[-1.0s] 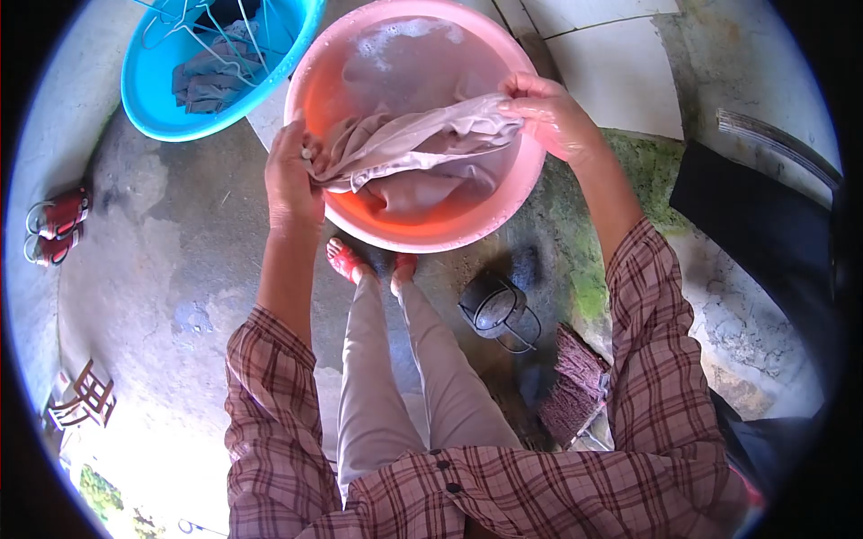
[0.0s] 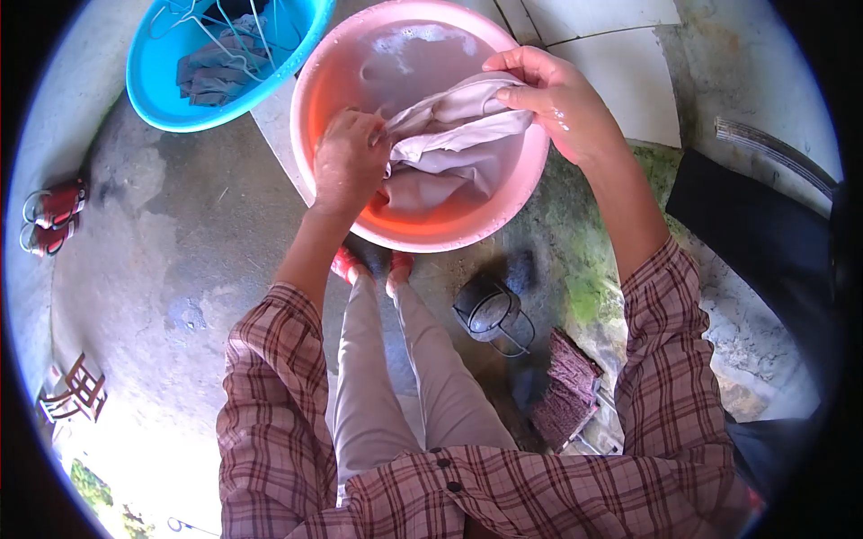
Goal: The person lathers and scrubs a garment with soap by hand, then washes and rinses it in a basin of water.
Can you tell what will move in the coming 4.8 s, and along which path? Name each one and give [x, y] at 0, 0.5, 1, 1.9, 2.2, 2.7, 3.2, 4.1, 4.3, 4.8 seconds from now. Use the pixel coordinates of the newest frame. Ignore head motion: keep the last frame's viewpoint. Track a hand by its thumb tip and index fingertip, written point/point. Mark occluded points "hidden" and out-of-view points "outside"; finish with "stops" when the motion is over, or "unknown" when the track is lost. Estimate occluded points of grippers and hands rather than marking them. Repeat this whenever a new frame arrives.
pale mauve garment: [445, 137] [453, 128] [468, 123] [453, 143] [446, 140] [445, 143] [440, 150] [433, 161] [461, 163] [436, 161]
left hand: [381, 135]/[377, 118] [406, 109]/[395, 99] [460, 122]/[451, 95] [413, 114]/[425, 118] [375, 100]/[398, 115] [371, 109]/[390, 121] [367, 133]/[384, 138] [371, 139]/[383, 155] [396, 139]/[413, 152] [406, 125]/[414, 140]
right hand: [500, 94]/[487, 72] [512, 77]/[488, 52] [535, 63]/[506, 43] [523, 88]/[509, 88] [512, 89]/[495, 97] [371, 180]/[384, 168] [345, 197]/[370, 205] [358, 190]/[373, 188] [383, 131]/[401, 140] [454, 78]/[451, 108]

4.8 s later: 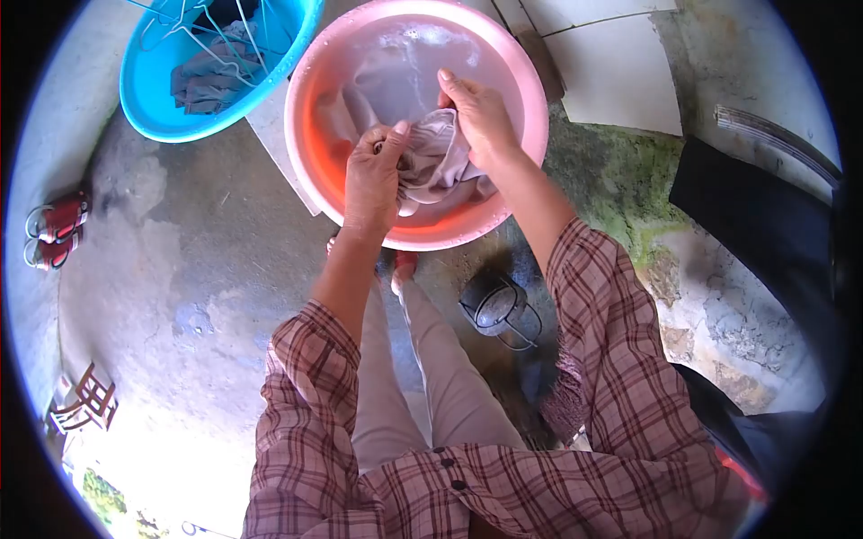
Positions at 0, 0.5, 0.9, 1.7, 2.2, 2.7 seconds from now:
pale mauve garment: [431, 159] [426, 203] [429, 199] [432, 137] [464, 110] [480, 103]
left hand: [400, 125]/[409, 139] [386, 145]/[410, 140] [402, 147]/[425, 151] [371, 67]/[411, 80] [405, 121]/[400, 86] [390, 127]/[387, 127]
right hand: [446, 74]/[445, 105] [373, 116]/[406, 145] [392, 109]/[412, 138] [503, 46]/[488, 75] [529, 58]/[491, 53] [573, 60]/[537, 39]

